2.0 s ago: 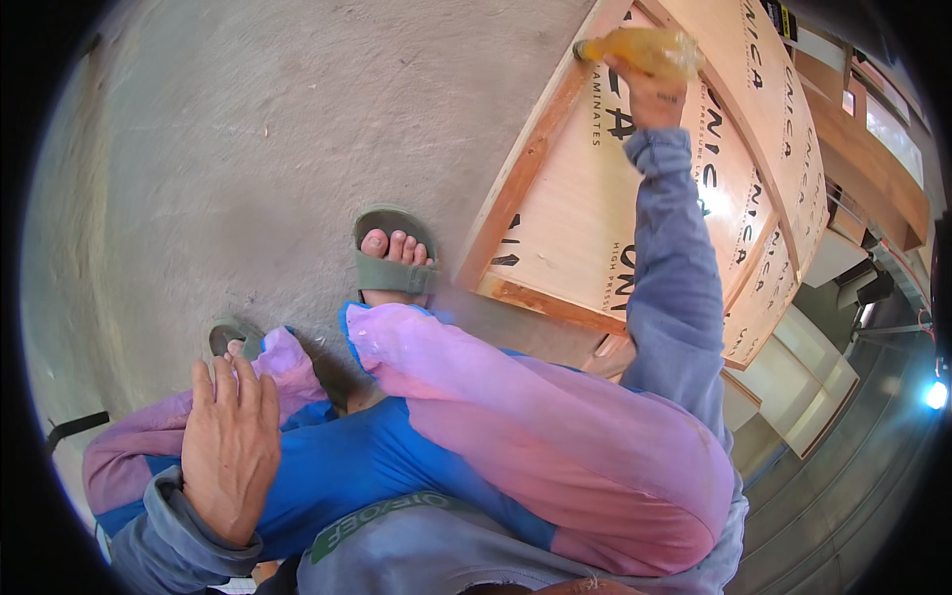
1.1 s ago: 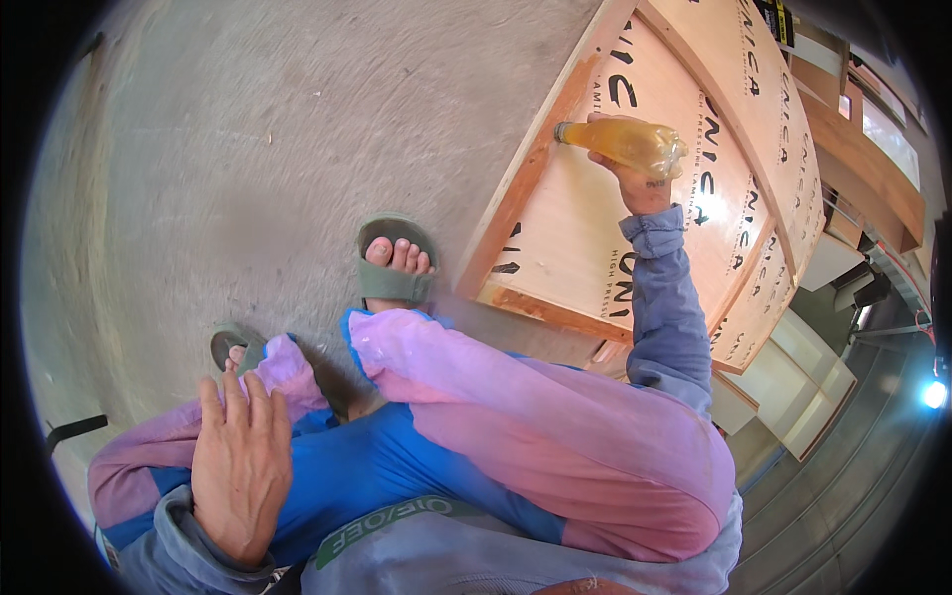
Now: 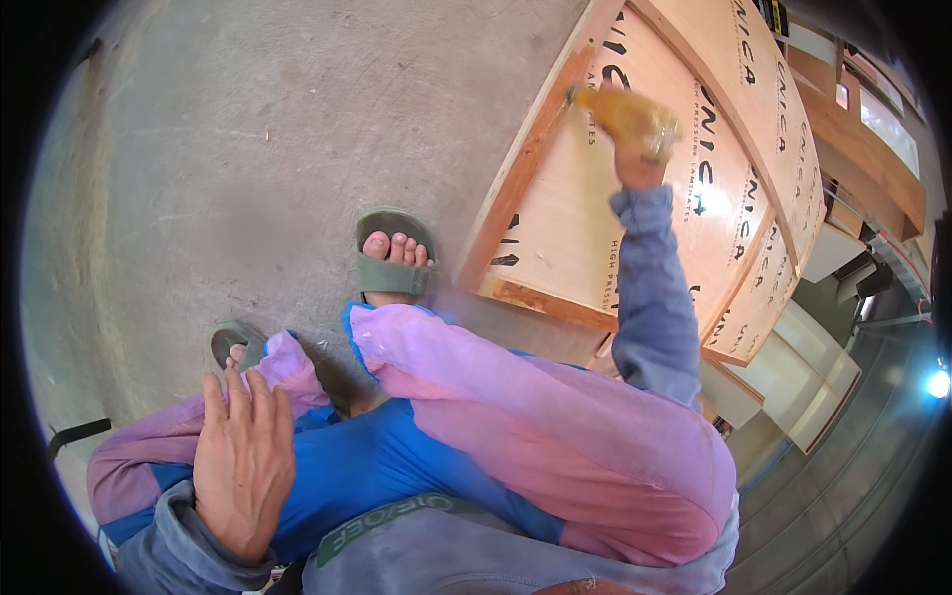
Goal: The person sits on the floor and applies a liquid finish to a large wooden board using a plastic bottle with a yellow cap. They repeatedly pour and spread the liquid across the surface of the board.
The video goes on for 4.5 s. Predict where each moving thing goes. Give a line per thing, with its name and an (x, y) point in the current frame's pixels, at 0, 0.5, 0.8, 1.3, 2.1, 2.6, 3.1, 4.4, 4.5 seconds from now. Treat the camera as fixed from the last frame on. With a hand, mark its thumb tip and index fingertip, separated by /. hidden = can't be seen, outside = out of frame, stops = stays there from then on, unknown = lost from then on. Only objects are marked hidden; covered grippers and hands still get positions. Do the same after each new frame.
plastic bottle of amber liquid: (626, 116) (606, 147) (628, 99) (574, 189) (560, 197) (533, 289) (660, 23) (673, 0) outside
left hand: (273, 427)/(262, 382) (271, 423)/(260, 381) (274, 427)/(262, 384) (273, 425)/(260, 382) (272, 425)/(259, 383) (275, 423)/(266, 379) (269, 416)/(262, 372) (254, 399)/(240, 359) (254, 395)/(241, 355)
right hand: (592, 118)/(601, 96) (573, 148)/(580, 119) (593, 111)/(601, 88) (555, 189)/(555, 153) (551, 183)/(547, 150) (525, 273)/(519, 241) (630, 32)/(644, 25) outside outside

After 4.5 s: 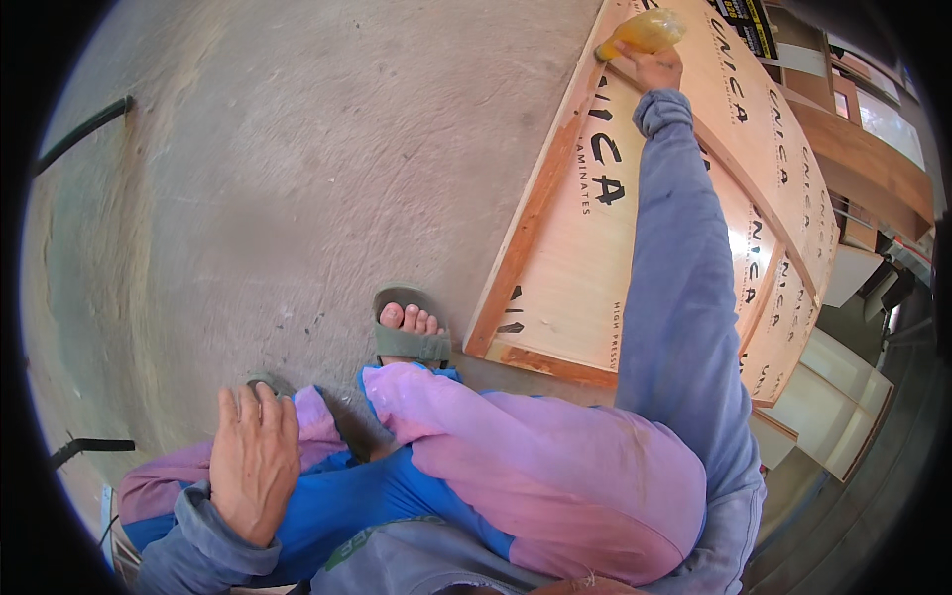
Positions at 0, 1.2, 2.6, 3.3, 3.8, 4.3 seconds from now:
plastic bottle of amber liquid: (643, 34) (641, 67) (643, 63) (632, 88) (574, 245) (617, 148)
left hand: (282, 436)/(272, 402) (289, 443)/(280, 406) (288, 452)/(282, 413) (288, 449)/(282, 414) (289, 452)/(279, 418) (255, 403)/(235, 349)
right hand: (614, 41)/(627, 34) (610, 85)/(620, 71) (616, 71)/(629, 58) (606, 98)/(617, 81) (553, 246)/(547, 229) (590, 155)/(597, 141)

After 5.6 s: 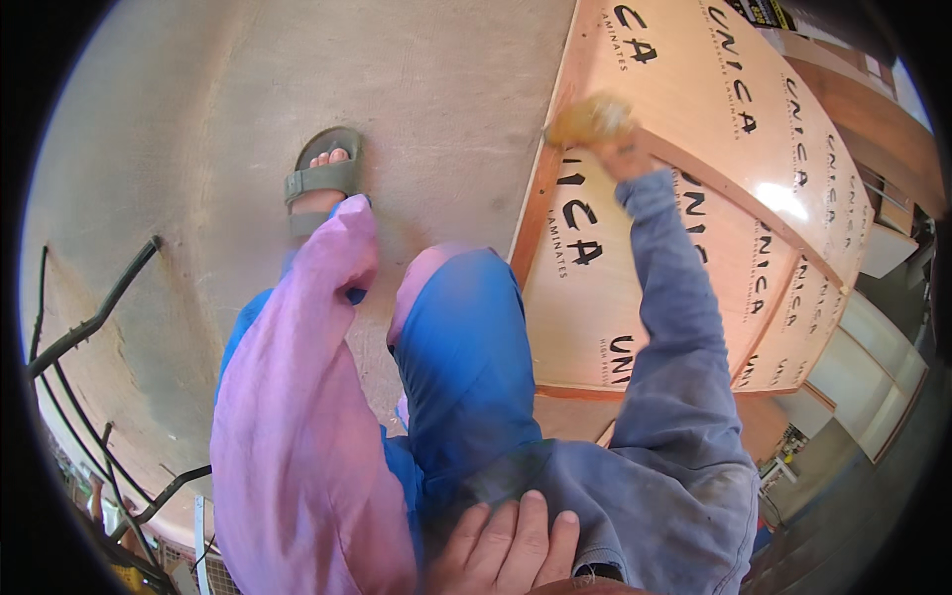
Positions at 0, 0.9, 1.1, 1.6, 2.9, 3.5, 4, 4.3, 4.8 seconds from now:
plastic bottle of amber liquid: (591, 122) (638, 22) (590, 82) (608, 89) (625, 110) (611, 160) (587, 190) (585, 173) (624, 148)
left hand: (554, 565)/(563, 517) (583, 587)/(593, 533) (573, 592)/(582, 531) outside/(583, 544) (566, 586)/(584, 531) outside/(586, 537) outside/(578, 536) stops
right hand: (569, 133)/(572, 109) (608, 32)/(619, 27) (575, 93)/(577, 75) (592, 104)/(589, 76) (605, 123)/(609, 103) (601, 158)/(607, 137) (564, 197)/(566, 173) (568, 179)/(568, 145) (600, 162)/(608, 135)

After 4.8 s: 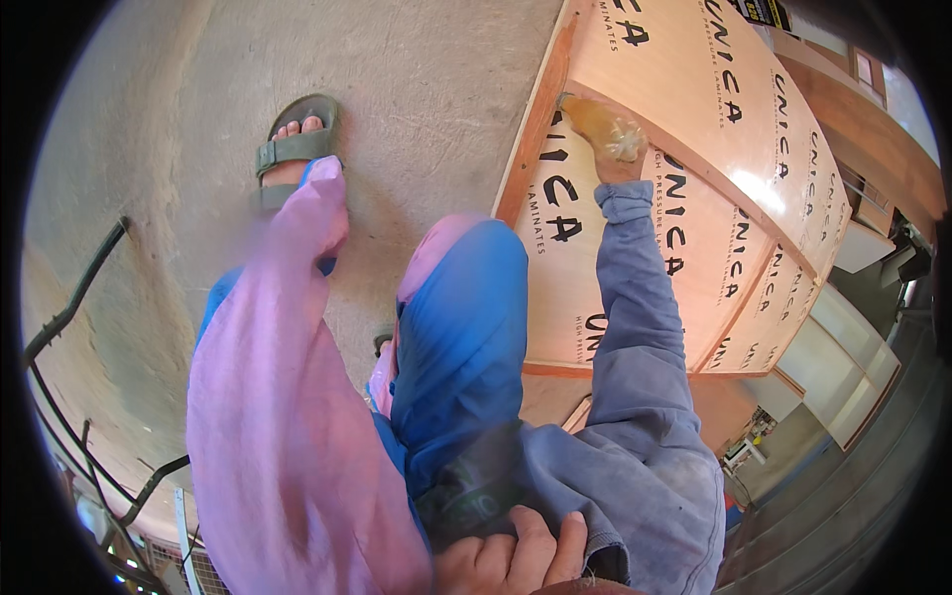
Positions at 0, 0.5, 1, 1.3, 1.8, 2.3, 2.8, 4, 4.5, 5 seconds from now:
plastic bottle of amber liquid: (604, 126) (625, 109) (673, 117) (625, 116) (750, 219) (790, 254) (826, 293) (784, 259) (778, 251) (778, 250)
left hand: (555, 582)/(574, 516) (554, 580)/(569, 515) (552, 583)/(572, 519) (524, 567)/(556, 512) (480, 548)/(521, 509) (511, 577)/(535, 510) (441, 133)/(446, 91) (329, 39)/(332, 13) (336, 36)/(344, 7) (351, 35)/(354, 8)
right hand: (578, 140)/(588, 113) (593, 105)/(611, 95) (643, 103)/(665, 110) (595, 111)/(612, 108) (752, 204)/(749, 207) (778, 117)/(755, 89) (831, 278)/(827, 281) (787, 247)/(784, 252) (775, 237)/(779, 243) (770, 234)/(774, 240)

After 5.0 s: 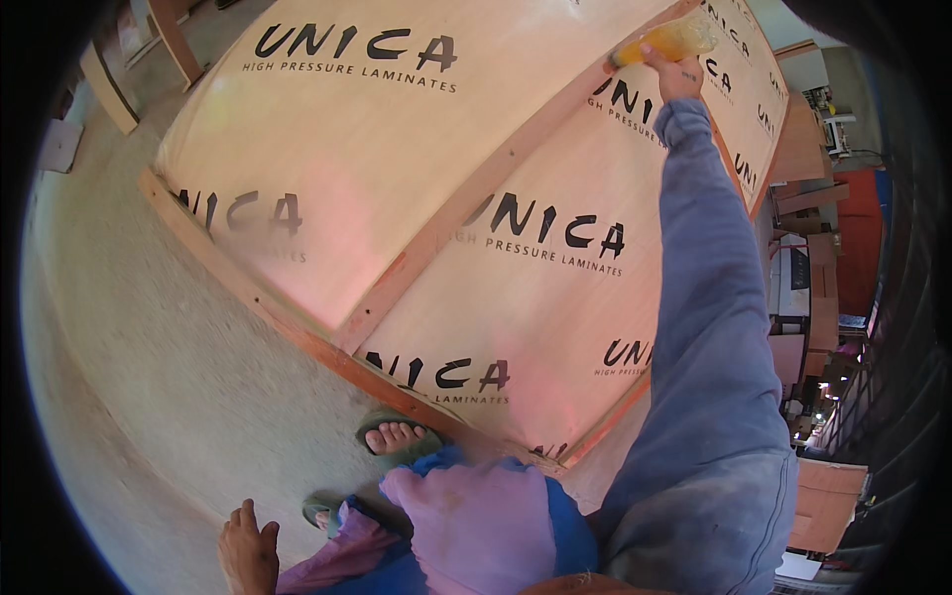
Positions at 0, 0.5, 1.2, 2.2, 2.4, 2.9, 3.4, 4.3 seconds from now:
plastic bottle of amber liquid: (669, 40) (646, 34) (637, 66) (659, 44) (657, 56) (647, 61) (602, 79) (651, 38)
right hand: (642, 40)/(653, 35) (623, 37)/(634, 25) (608, 75)/(618, 61) (631, 46)/(644, 41) (636, 55)/(644, 48) (621, 67)/(630, 54) (577, 92)/(586, 77) (621, 44)/(635, 39)

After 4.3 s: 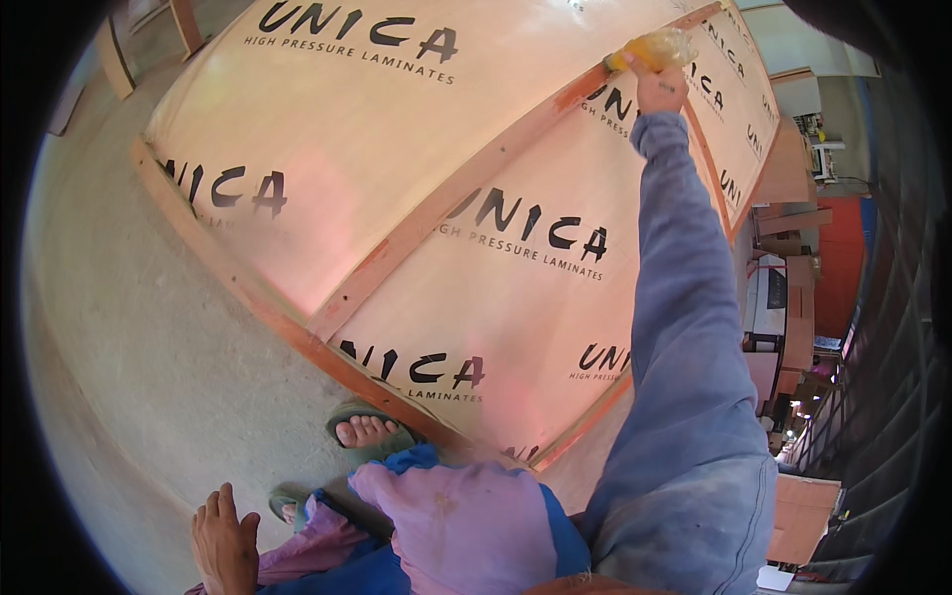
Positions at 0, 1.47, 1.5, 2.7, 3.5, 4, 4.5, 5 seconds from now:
plastic bottle of amber liquid: (652, 52) (626, 94) (622, 97) (599, 90) (621, 88) (607, 76) (606, 76) (598, 108)
left hand: (251, 518)/(225, 486) (254, 528)/(226, 493) (255, 530)/(227, 496) (263, 539)/(231, 500) (265, 544)/(230, 504) (264, 538)/(232, 499) (265, 534)/(237, 499) (263, 544)/(229, 502)
right hand: (622, 55)/(636, 52) (606, 89)/(620, 80) (598, 97)/(612, 86) (553, 113)/(568, 99) (581, 93)/(596, 91) (579, 78)/(589, 80) (570, 88)/(582, 82) (568, 124)/(582, 113)

